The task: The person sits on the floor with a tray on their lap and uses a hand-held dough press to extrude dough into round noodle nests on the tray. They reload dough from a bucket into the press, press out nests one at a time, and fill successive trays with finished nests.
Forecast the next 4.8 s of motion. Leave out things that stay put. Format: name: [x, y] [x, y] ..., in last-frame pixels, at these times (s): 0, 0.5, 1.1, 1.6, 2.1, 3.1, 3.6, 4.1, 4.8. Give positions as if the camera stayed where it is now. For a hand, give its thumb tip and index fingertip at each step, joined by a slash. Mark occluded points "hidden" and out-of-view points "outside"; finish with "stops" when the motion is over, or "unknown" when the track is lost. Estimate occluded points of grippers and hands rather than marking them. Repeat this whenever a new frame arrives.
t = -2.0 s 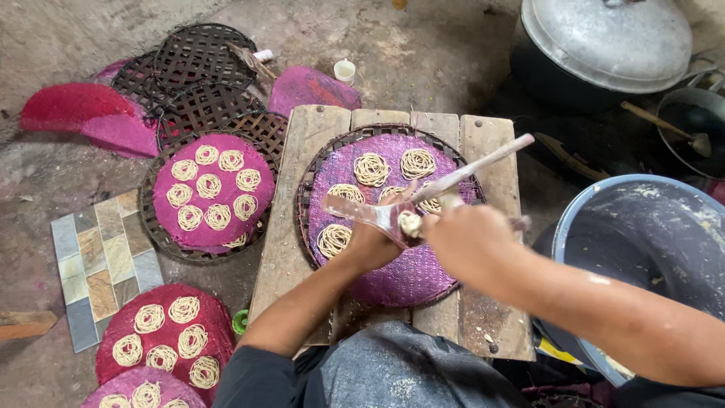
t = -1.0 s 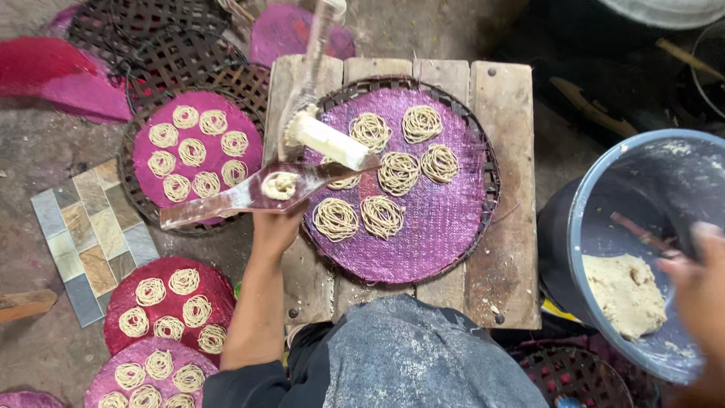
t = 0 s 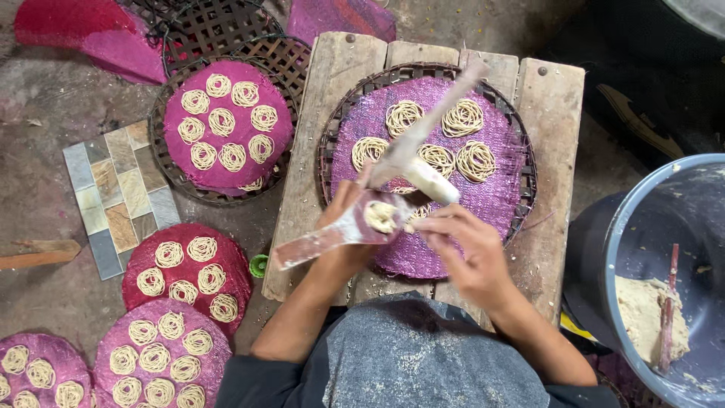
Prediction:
wooden dough press: [378, 209] [457, 252] [444, 253] [430, 244] [527, 176] [453, 159] [450, 152] [459, 148] [465, 147]
round woven bamboo tray: [427, 170] [427, 170] [427, 170] [427, 170] [425, 165] [429, 157] stops
purple round mat with noodle nests: [427, 177] [427, 177] [427, 177] [427, 177] [423, 172] [424, 154] stops
left hand: [400, 212]/[373, 168] [432, 285]/[452, 256] [422, 249]/[419, 220] [411, 260]/[429, 218] [334, 181]/[315, 166] [360, 94]/[374, 89] [359, 81]/[374, 81] [369, 76]/[397, 75] [370, 137]/[383, 114]
right hand: [436, 238]/[421, 231] [581, 246]/[592, 158] [484, 284]/[519, 262] [472, 270]/[488, 196] [526, 265]/[493, 194] [499, 183]/[505, 192] [486, 175]/[492, 213] [500, 172]/[497, 193] [505, 172]/[486, 197]

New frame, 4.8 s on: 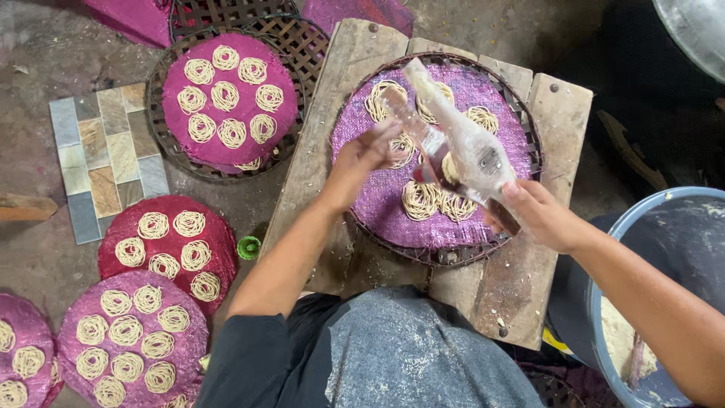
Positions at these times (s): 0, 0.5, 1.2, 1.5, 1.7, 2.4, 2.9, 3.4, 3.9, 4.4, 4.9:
wooden dough press: [470, 156] [398, 159] [412, 152] [415, 143] [416, 147] [394, 119] [374, 101] [376, 92] [379, 89] [419, 60] [526, 139]
left hand: [385, 134]/[396, 113] [285, 88]/[318, 103] [306, 96]/[337, 104] [328, 100]/[363, 113] [359, 131]/[379, 142] [262, 48]/[305, 65] [259, 50]/[293, 66] [260, 40]/[292, 55] [325, 67]/[356, 89] [327, 140]/[331, 105] [330, 136]/[340, 110]
right hand: [506, 185]/[483, 207] [436, 174]/[440, 202] [445, 163]/[454, 189] [448, 157]/[441, 155] [450, 162]/[445, 157] [436, 129]/[436, 169] [408, 108]/[418, 122] [408, 100]/[421, 105] [413, 100]/[423, 94] [450, 96]/[429, 96] [541, 194]/[492, 192]

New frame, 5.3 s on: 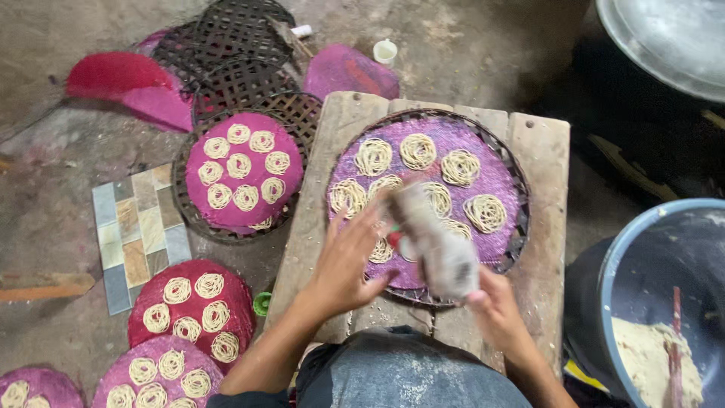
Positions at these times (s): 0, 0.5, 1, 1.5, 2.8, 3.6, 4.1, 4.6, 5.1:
wooden dough press: [436, 249] [362, 327] [369, 337] [372, 331] [314, 309] [297, 276] [297, 272] [320, 269] [457, 352]
pink round mat with printed lettering: hidden hidden hidden hidden [484, 156] [385, 210] [428, 202] [426, 204] [427, 225]
left hand: [388, 273]/[385, 230] [383, 327]/[390, 321] [398, 344]/[404, 338] [396, 330]/[400, 322] [342, 298]/[341, 288] [321, 261]/[315, 251] [318, 259]/[316, 250] [356, 263]/[372, 259] [438, 363]/[469, 343]
right hand: [471, 292]/[450, 267] outside outside outside [427, 254]/[425, 241] [460, 185]/[459, 189] [530, 229]/[524, 225] [532, 239]/[516, 210] [507, 376]/[502, 320]

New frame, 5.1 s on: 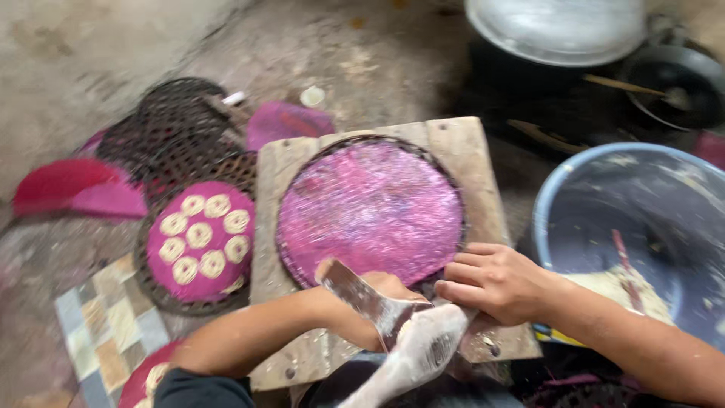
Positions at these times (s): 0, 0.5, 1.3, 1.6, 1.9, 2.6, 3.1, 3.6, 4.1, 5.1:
wooden dough press: [413, 334] [485, 221] [551, 232] [565, 245] [549, 218] [554, 219] [564, 222] stops
reddish stick spatula: [626, 272] [626, 272] [626, 272] [626, 272] [663, 302] [617, 285] [592, 295] [603, 289] [595, 273] [599, 270]
left hand: [399, 351]/[423, 324] [476, 255]/[497, 233] [566, 254]/[560, 224] [577, 267]/[580, 215] [563, 238]/[551, 206] [572, 235]/[568, 221] [585, 240]/[585, 208] stops
right hand: [460, 340]/[445, 292] [672, 380]/[682, 353] [633, 275]/[646, 264] [606, 274]/[587, 254] [671, 283]/[663, 268] [642, 325]/[634, 312] [594, 336]/[589, 328] [605, 332]/[595, 311] [574, 298]/[575, 297] [589, 292]/[581, 290]

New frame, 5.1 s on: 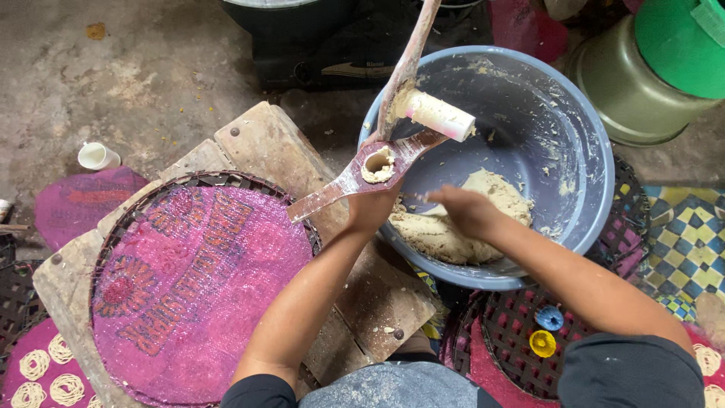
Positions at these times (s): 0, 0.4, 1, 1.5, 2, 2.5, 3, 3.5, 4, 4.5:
wooden dough press: [379, 162] [378, 164] [388, 165] [387, 168] [386, 172] [389, 169] [394, 170] [396, 175] [398, 170] [401, 169]
reddish stick spatula: [421, 198] [502, 172] stops
left hand: [405, 167]/[388, 139] [404, 169]/[384, 139] [410, 168]/[395, 140] [410, 171]/[395, 145] [409, 177]/[393, 146] [407, 172]/[394, 144] [416, 173]/[403, 154] [414, 176]/[403, 154] [412, 176]/[404, 153] [421, 171]/[406, 150]
right hand: [445, 202]/[440, 202] [400, 174]/[392, 162] [399, 220]/[398, 228] [414, 156]/[410, 154] [376, 181]/[372, 175] [378, 189]/[388, 201] [443, 245]/[434, 244] [431, 270]/[407, 244] [428, 214]/[410, 200] [438, 204]/[435, 173]

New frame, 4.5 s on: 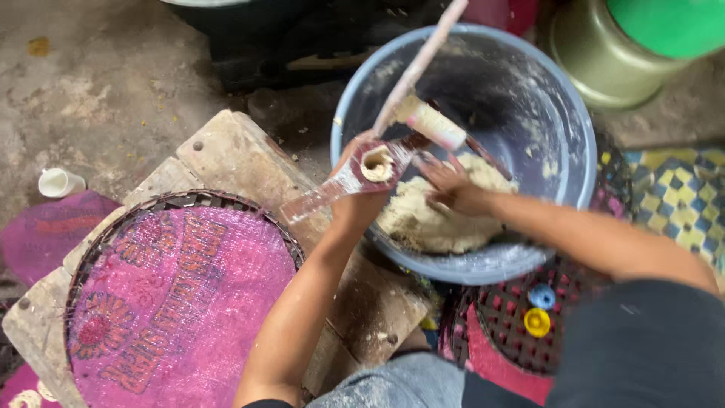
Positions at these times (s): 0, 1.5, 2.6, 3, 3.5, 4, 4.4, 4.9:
wooden dough press: [378, 162] [382, 161] [385, 153] [316, 189] [131, 324] [120, 339] [137, 338] [125, 341]
reddish stick spatula: [485, 155] hidden [436, 231] [427, 235] [39, 395] outside [45, 400] [60, 366]
left hand: [400, 161]/[382, 142] [400, 163]/[384, 140] [402, 157]/[385, 131] [331, 180]/[306, 147] [158, 316]/[103, 302] [151, 319]/[98, 318] [167, 319]/[121, 302] [142, 313]/[79, 305]
right hand: [422, 192]/[416, 160] [439, 144]/[440, 128] [456, 235]/[443, 222] [479, 221]/[453, 206] [190, 275]/[171, 271] [160, 297]/[132, 282] [154, 338]/[121, 329] [154, 320]/[133, 307]

